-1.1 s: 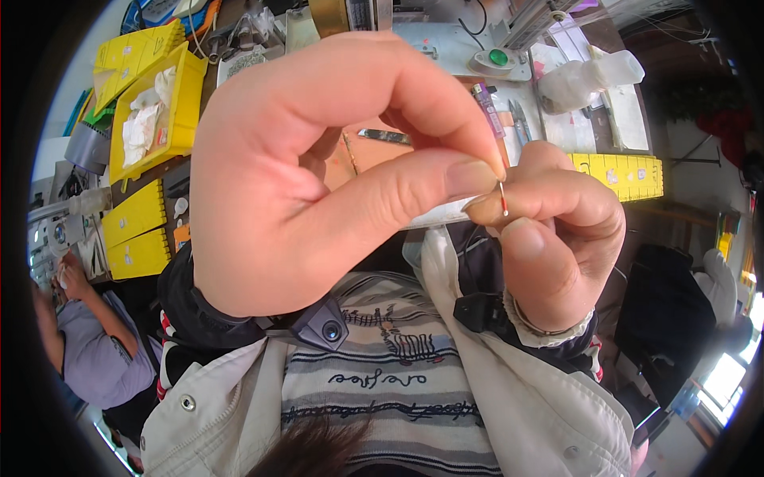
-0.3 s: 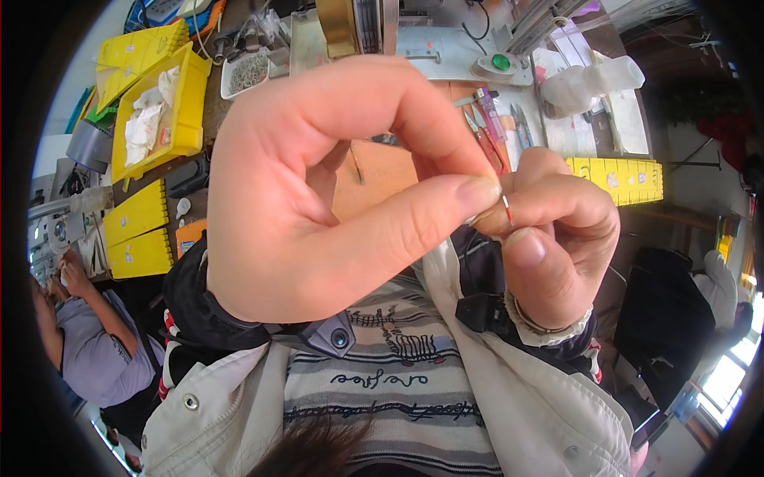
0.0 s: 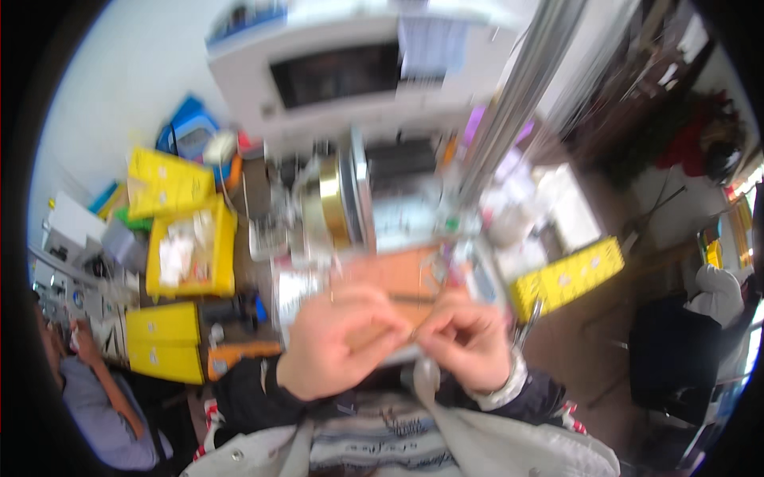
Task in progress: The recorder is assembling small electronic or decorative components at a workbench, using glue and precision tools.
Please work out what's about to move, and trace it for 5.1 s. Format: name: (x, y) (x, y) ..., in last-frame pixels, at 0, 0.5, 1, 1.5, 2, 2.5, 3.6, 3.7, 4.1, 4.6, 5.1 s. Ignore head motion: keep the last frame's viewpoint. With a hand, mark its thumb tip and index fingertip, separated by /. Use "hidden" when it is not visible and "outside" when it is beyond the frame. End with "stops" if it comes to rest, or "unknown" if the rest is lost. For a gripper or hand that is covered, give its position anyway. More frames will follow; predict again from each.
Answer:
small red and silver pin-like component: (413, 336) (385, 325) (374, 337) (392, 339) (416, 348) (385, 324) hidden hidden hidden (373, 290) (412, 307)
left hand: (397, 335)/(396, 328) (372, 325)/(367, 320) (361, 336)/(356, 333) (368, 336)/(373, 336) (405, 341)/(396, 337) (369, 319)/(368, 319) (296, 274)/(294, 276) (295, 273)/(292, 276) (317, 283)/(315, 284) (348, 290)/(349, 286) (386, 317)/(390, 310)
right hand: (417, 341)/(417, 336) (392, 314)/(388, 306) (380, 338)/(382, 328) (407, 343)/(401, 330) (419, 368)/(413, 357) (427, 328)/(420, 292) unknown

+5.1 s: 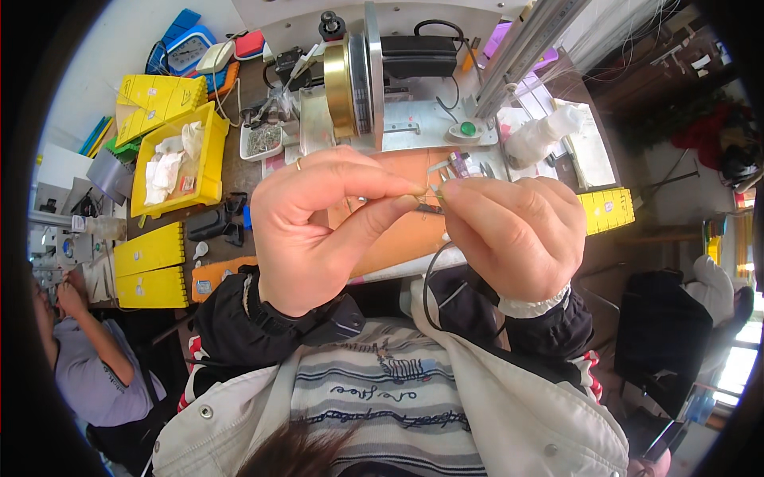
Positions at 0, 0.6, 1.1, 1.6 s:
small red and silver pin-like component: (429, 191) (388, 188) (357, 286) (344, 366)
left hand: (395, 202)/(401, 192) (362, 189)/(362, 184) (336, 274)/(324, 275) (330, 362)/(321, 355)
right hand: (460, 197)/(457, 191) (577, 214)/(572, 209) (709, 307)/(702, 270) (347, 384)/(349, 370)

